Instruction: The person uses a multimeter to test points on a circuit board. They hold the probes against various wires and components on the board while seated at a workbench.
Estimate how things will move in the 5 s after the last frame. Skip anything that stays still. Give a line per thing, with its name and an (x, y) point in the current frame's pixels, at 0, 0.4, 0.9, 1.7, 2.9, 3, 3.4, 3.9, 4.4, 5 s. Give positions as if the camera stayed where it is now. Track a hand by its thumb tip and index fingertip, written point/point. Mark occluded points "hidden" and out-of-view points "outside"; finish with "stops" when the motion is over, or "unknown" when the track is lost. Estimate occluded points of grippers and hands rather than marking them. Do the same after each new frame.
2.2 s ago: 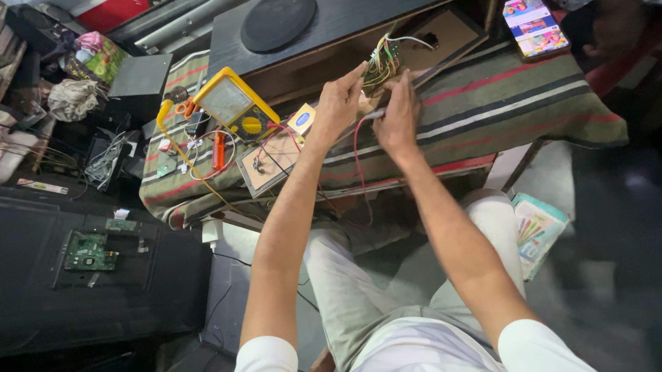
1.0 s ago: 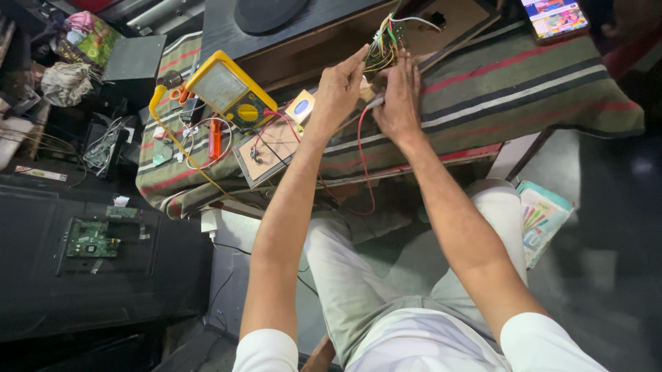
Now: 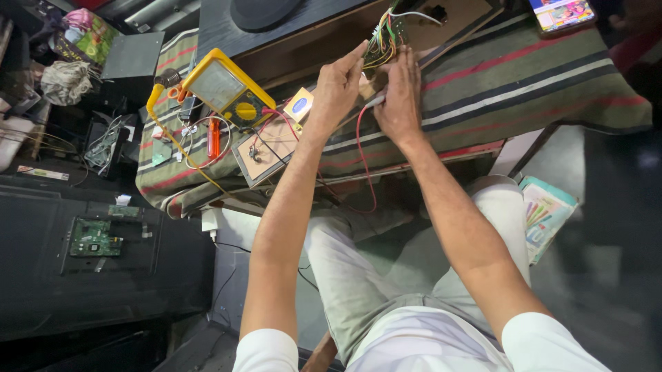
grey multimeter probe with red lead: (376, 101) (376, 102) (378, 102) (448, 56) (444, 35) (442, 35) (429, 29) (428, 29) (436, 31) (415, 48)
small green circuit board with coloured wires: (384, 42) (384, 42) (384, 41) (390, 37) stops
left hand: (361, 61)/(364, 39) (361, 61)/(365, 40) (365, 65)/(365, 39) (383, 68)/(381, 38) (373, 56)/(382, 40) (374, 56)/(382, 41) (386, 43)/(381, 30) (390, 34)/(383, 24) stops
right hand: (381, 91)/(381, 63) (381, 95)/(379, 67) (384, 90)/(381, 63) (420, 46)/(422, 38) (414, 33)/(412, 38) (413, 33)/(411, 38) (405, 35)/(401, 43) (405, 37)/(401, 42) (413, 32)/(409, 44) (399, 40)/(404, 35)

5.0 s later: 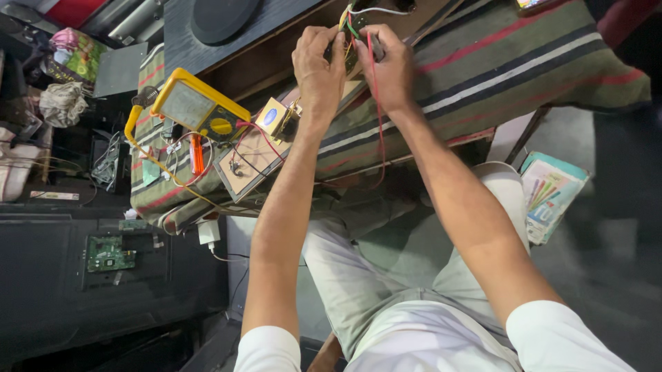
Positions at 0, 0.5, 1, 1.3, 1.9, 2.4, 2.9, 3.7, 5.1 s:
grey multimeter probe with red lead: (376, 48) (383, 34) (390, 39) (382, 41) (387, 62) (356, 79) (358, 80) (359, 70) (358, 61)
left hand: (341, 35)/(338, 29) (341, 34)/(339, 28) (341, 34)/(338, 29) (341, 33)/(337, 29) (344, 28)/(337, 28) (343, 28)/(336, 30) (339, 39)/(334, 34) (341, 48)/(337, 37) (335, 49)/(333, 34)
right hand: (358, 41)/(363, 36) (364, 29)/(367, 27) (363, 31)/(368, 28) (362, 29)/(374, 36) (368, 43)/(370, 43) (356, 68)/(355, 57) (357, 71)/(356, 58) (357, 56)/(358, 32) (348, 52)/(360, 41)

